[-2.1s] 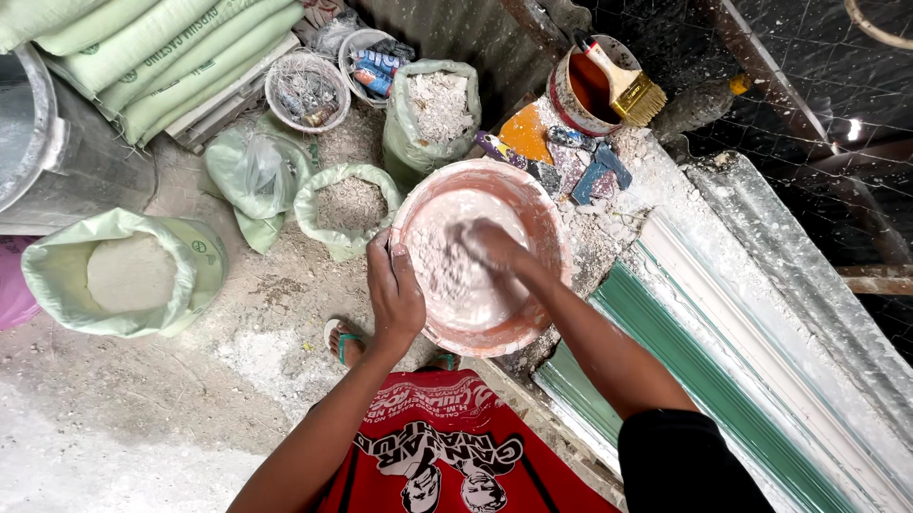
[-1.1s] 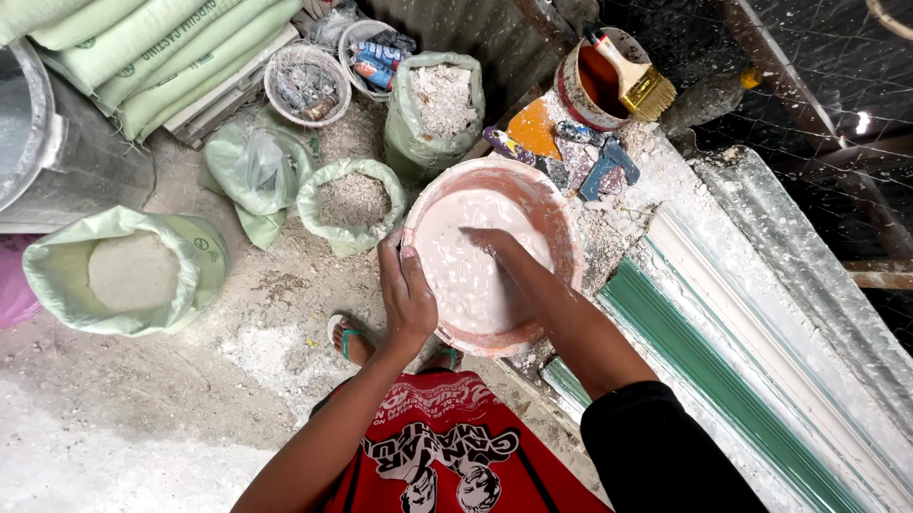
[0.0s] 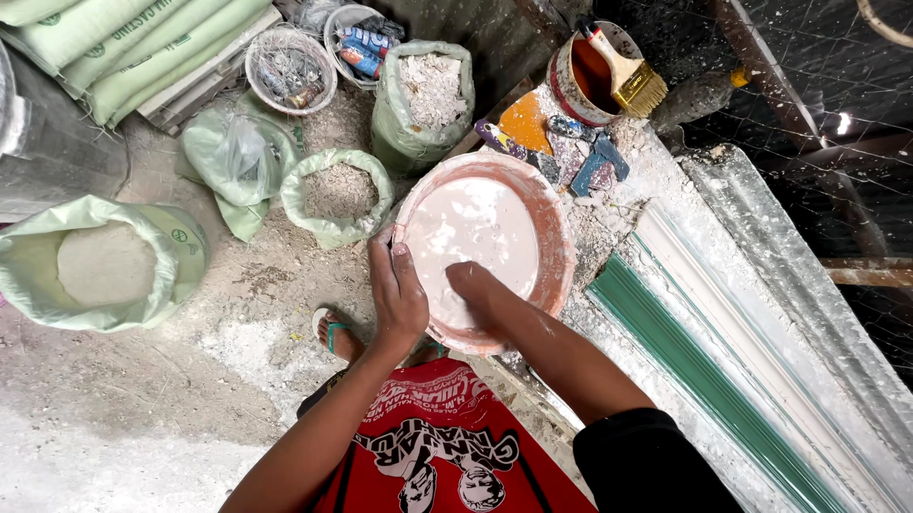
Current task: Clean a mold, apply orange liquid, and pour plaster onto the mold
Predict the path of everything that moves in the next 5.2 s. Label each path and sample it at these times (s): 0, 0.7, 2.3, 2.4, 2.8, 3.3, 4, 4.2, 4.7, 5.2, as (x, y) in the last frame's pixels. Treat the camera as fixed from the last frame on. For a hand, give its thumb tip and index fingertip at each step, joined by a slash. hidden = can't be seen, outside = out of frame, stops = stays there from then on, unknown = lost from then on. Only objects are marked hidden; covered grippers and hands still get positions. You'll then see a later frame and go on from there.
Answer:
right hand: (463, 290)/(454, 277) (470, 280)/(468, 280) (487, 285)/(478, 256) (482, 251)/(478, 273) (440, 264)/(454, 275) (481, 301)/(474, 289) (446, 267)/(446, 253) (460, 273)/(453, 259) (473, 298)/(471, 289) (465, 265)/(466, 262)

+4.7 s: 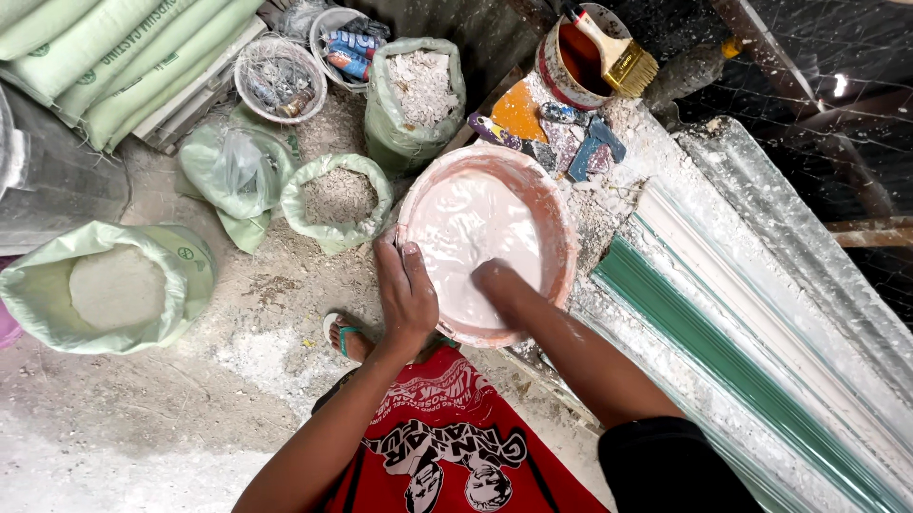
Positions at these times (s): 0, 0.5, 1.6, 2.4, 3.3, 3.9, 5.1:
right hand: (477, 292)/(475, 283) (467, 260)/(467, 256) (483, 292)/(472, 273) (491, 298)/(485, 277) (466, 306)/(466, 292) (452, 268)/(451, 258) (485, 279)/(480, 269)

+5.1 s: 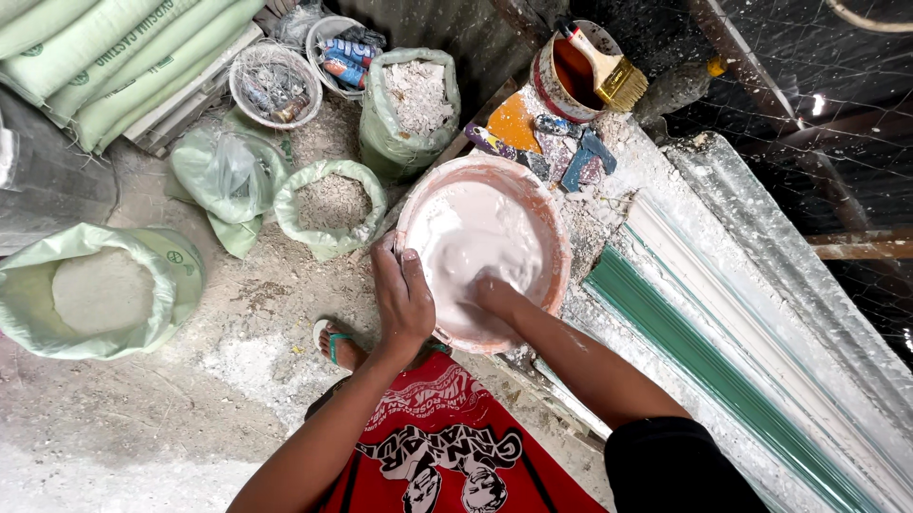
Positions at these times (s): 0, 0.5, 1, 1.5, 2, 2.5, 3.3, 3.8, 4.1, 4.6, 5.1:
right hand: (481, 288)/(476, 277) (460, 301)/(445, 289) (431, 277)/(418, 248) (473, 306)/(465, 295) (455, 298)/(455, 278) (440, 319)/(444, 306) (448, 292)/(450, 276) (440, 280)/(417, 246) (478, 316)/(465, 289) (435, 265)/(442, 262) (442, 295)/(439, 281)

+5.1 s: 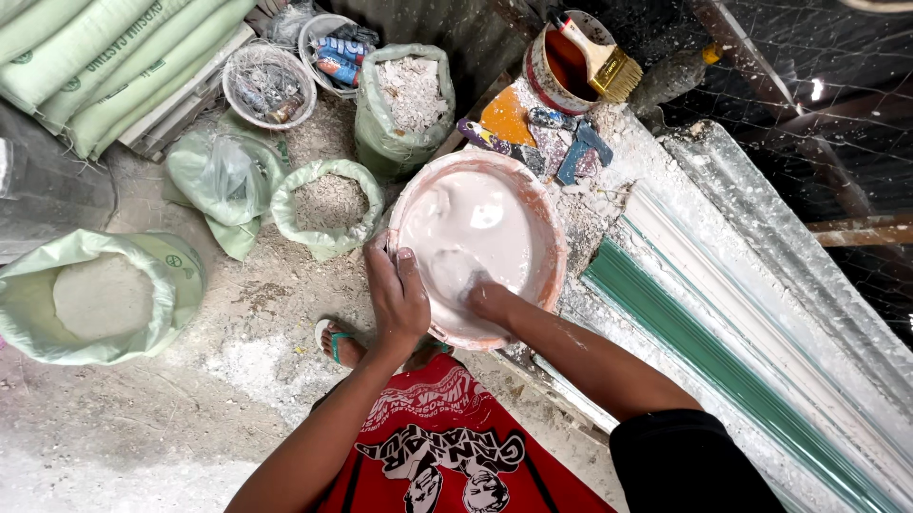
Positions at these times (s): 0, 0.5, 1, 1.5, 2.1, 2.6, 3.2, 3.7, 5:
left hand: (400, 252)/(394, 233) (397, 252)/(392, 234) (394, 245)/(387, 230) (394, 230)/(382, 213) (411, 266)/(390, 253) (411, 228)/(398, 217) (409, 227)/(403, 216) (404, 228)/(398, 219) (406, 235)/(400, 226)
right hand: (447, 287)/(444, 272) (485, 306)/(473, 286) (425, 247)/(436, 245) (430, 273)/(421, 276) (490, 286)/(468, 260) (440, 232)/(449, 232) (474, 279)/(475, 270) (504, 285)/(492, 267) (465, 257)/(459, 227)

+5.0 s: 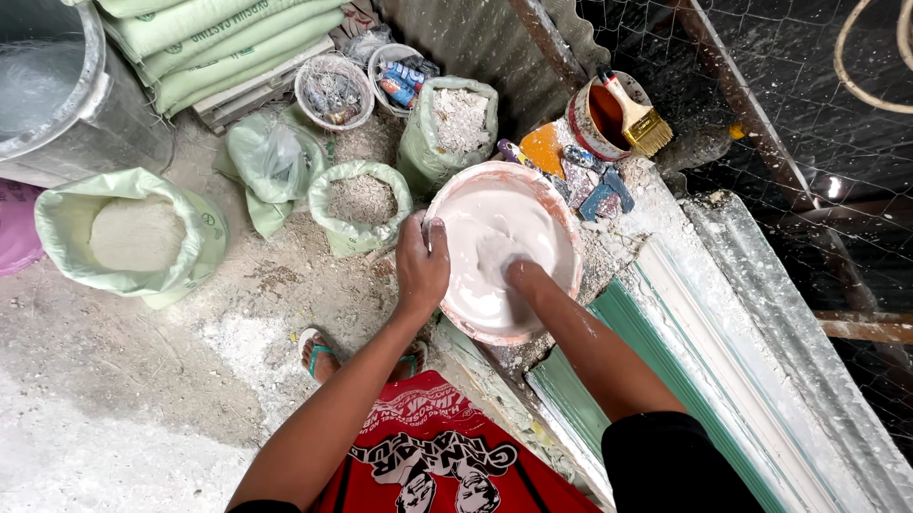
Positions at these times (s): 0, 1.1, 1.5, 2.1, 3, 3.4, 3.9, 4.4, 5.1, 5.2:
right hand: (478, 273)/(479, 244) (475, 302)/(485, 301) (478, 276)/(473, 254) (471, 267)/(480, 255) (481, 271)/(477, 261) (469, 272)/(469, 260) (495, 311)/(486, 296) (499, 226)/(498, 234) (548, 210)/(544, 225) (558, 199)/(549, 219)

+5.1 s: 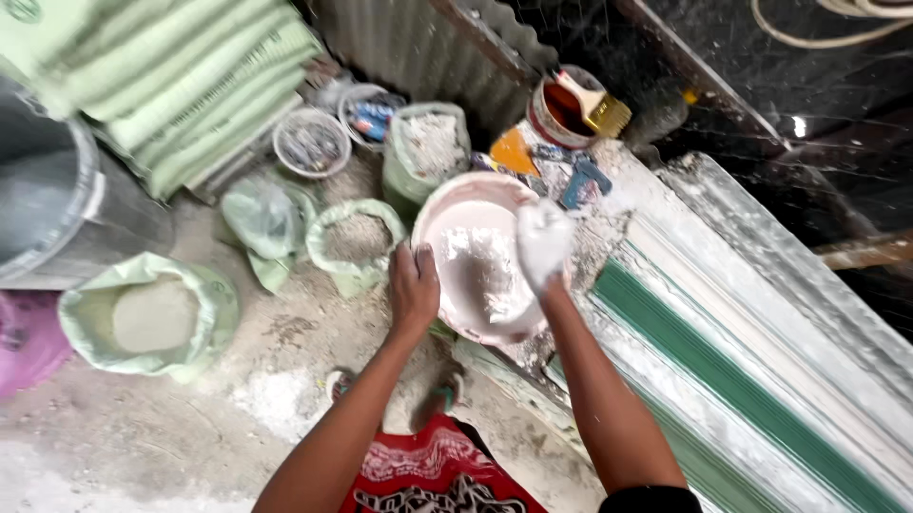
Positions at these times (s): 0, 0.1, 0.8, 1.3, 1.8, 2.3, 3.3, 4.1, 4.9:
small white plastic scoop: hidden hidden (514, 231) (506, 220) (583, 307) (486, 229) (441, 251) (570, 223) (605, 268)
left hand: (423, 240)/(417, 240) (415, 240)/(411, 237) (490, 347)/(477, 324) (498, 263)/(502, 249) (575, 341)/(570, 330) (481, 248)/(450, 227) (448, 242)/(428, 226) (561, 225)/(542, 201) (594, 258)/(583, 245)
right hand: (521, 201)/(521, 218) (526, 189)/(522, 210) (662, 328)/(656, 318) (747, 424)/(743, 413) (742, 417)/(739, 406) (720, 401)/(713, 392) (708, 412)/(700, 404) (693, 414)/(687, 408) (675, 391)/(670, 380)

